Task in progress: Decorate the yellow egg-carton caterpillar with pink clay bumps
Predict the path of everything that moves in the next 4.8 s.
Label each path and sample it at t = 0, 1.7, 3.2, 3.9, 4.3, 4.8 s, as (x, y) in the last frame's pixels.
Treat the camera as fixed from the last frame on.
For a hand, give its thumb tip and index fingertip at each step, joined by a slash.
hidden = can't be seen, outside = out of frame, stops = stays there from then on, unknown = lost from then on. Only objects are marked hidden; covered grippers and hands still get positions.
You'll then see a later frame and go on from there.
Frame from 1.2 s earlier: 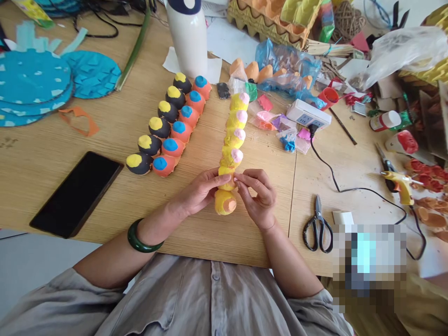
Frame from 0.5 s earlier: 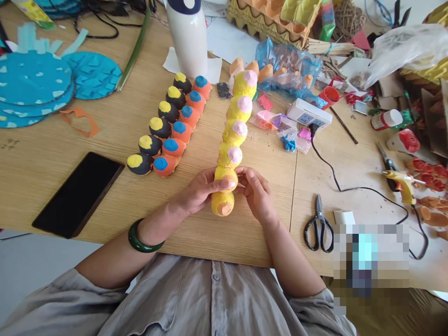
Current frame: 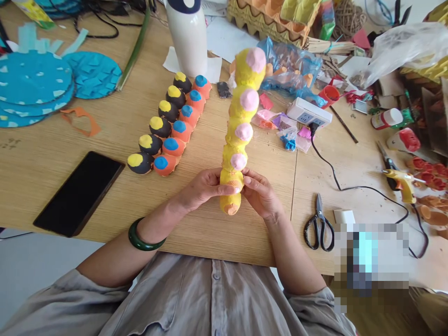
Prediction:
yellow egg-carton caterpillar with pink bumps: (239, 138) (253, 137) (246, 132) (238, 129) (238, 131) (242, 133)
right hand: (243, 177)/(235, 172) (238, 178)/(237, 167) (238, 182)/(237, 170) (236, 184)/(237, 173) (241, 181)/(238, 169) (240, 180)/(236, 170)

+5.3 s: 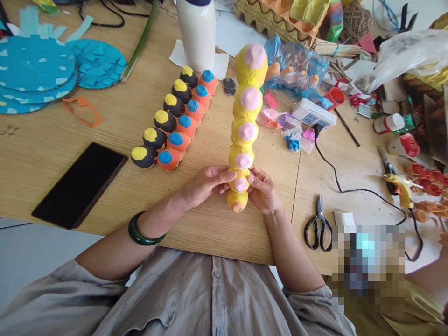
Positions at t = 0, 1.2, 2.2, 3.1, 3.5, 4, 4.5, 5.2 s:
yellow egg-carton caterpillar with pink bumps: (245, 133) (247, 138) (246, 136) (247, 143) (246, 143) (240, 128) (242, 126) (242, 133)
left hand: (241, 174)/(233, 184) (244, 188)/(243, 177) (244, 187)/(242, 174) (241, 178)/(241, 178) (242, 179)/(243, 177) (243, 184)/(242, 177) (245, 187)/(246, 173) (243, 184)/(247, 172)

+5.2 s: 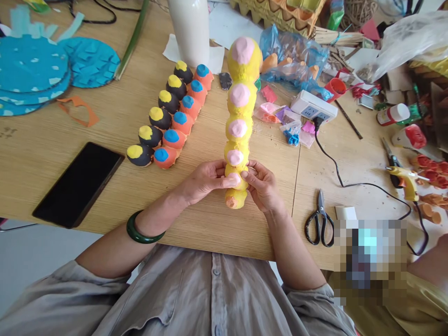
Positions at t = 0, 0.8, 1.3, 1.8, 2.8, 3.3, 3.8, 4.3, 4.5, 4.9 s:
yellow egg-carton caterpillar with pink bumps: (239, 128) (246, 129) (244, 136) (243, 136) (230, 146) (216, 153) (213, 151) (216, 141) (225, 141) (233, 149)
small piece of pink clay: hidden hidden hidden hidden hidden (241, 172) (246, 168) (250, 164) (254, 161) (245, 170)
left hand: (241, 180)/(245, 168) (244, 185)/(240, 166) (240, 180)/(244, 164) (240, 181)/(242, 164) (228, 167)/(235, 166) (219, 160)/(236, 160) (215, 160)/(237, 155) (235, 165)/(230, 166) (240, 172)/(234, 167) (233, 162)/(234, 165)
right hand: (241, 171)/(243, 164) (244, 170)/(242, 163) (247, 169)/(241, 164) (245, 169)/(241, 165) (246, 165)/(241, 163) (242, 173)/(238, 174) (220, 187)/(219, 183) (248, 164)/(250, 164) (252, 161)/(254, 159) (243, 173)/(246, 168)

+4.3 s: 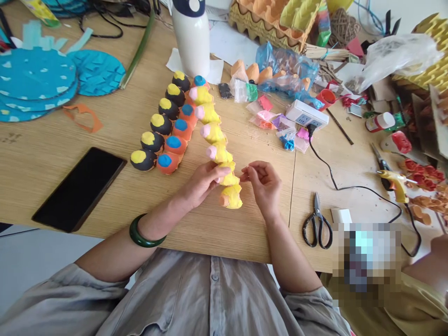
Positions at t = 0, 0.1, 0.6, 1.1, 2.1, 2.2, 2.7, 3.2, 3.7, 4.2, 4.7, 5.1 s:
yellow egg-carton caterpillar with pink bumps: (216, 147) (225, 147) (232, 154) (234, 159) (232, 160) (233, 161) (229, 158) stops
small piece of pink clay: (248, 168) (251, 165) (244, 173) (236, 178) (241, 171) (243, 170) (244, 169) (235, 175) (235, 178) (235, 173) hidden hidden
left hand: (234, 169)/(229, 169) (239, 175)/(233, 170) (232, 165)/(233, 169) (236, 161)/(225, 173) (238, 172)/(235, 172) (236, 170)/(233, 174) (223, 161)/(220, 158) (237, 177)/(236, 178) (238, 179)/(236, 180) (232, 173)/(231, 172) (215, 157)/(216, 159) (226, 169)/(217, 166)
right hand: (246, 167)/(248, 168) (250, 164)/(252, 163) (242, 176)/(244, 172) (233, 183)/(233, 179) (239, 170)/(241, 170) (240, 169)/(241, 170) (241, 169)/(244, 168) (238, 174)/(235, 184) (236, 175)/(236, 185) (241, 170)/(233, 179) (235, 171)/(233, 177) (233, 173)/(232, 174)

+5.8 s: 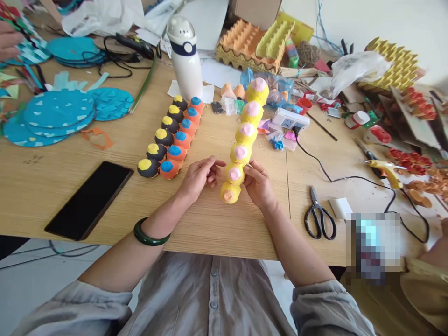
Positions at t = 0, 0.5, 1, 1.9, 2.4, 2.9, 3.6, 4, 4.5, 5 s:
yellow egg-carton caterpillar with pink bumps: (244, 142) (241, 144) (246, 141) (236, 150) (236, 150) (236, 150) (236, 149) (239, 148) (243, 142) (257, 145)
small piece of pink clay: hidden hidden hidden hidden (242, 159) (237, 178) (238, 179) (243, 178) (247, 173) (247, 180)
left hand: (221, 157)/(223, 163) (225, 162)/(230, 164) (230, 163)/(235, 147) (223, 153)/(226, 137) (226, 146)/(230, 150) (236, 164)/(221, 183) (239, 167)/(227, 183) (243, 169)/(231, 175) (246, 163)/(247, 159) (249, 168)/(255, 167)
right hand: (243, 167)/(241, 163) (247, 151)/(241, 153) (250, 152)/(247, 152) (247, 157)/(242, 154) (242, 163)/(237, 159) (239, 179)/(232, 178) (244, 177)/(239, 174) (247, 175)/(246, 174) (256, 164)/(248, 169) (251, 170)/(249, 172)

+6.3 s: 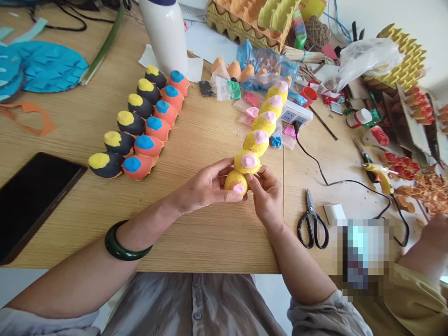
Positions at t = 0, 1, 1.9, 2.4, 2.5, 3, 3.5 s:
yellow egg-carton caterpillar with pink bumps: (258, 140) (261, 135) (260, 135) (265, 126) (263, 128) (262, 122) (257, 142)
left hand: (246, 194)/(252, 167) (244, 192)/(250, 170) (242, 193)/(251, 173) (242, 195)/(240, 178) (242, 193)/(240, 177) (242, 190)/(241, 175) (244, 194)/(257, 170)
right hand: (246, 174)/(246, 171) (248, 174)/(249, 173) (245, 177)/(246, 175) (240, 180)/(242, 180) (239, 180)/(242, 181) (239, 180)/(242, 182) (249, 174)/(248, 173)

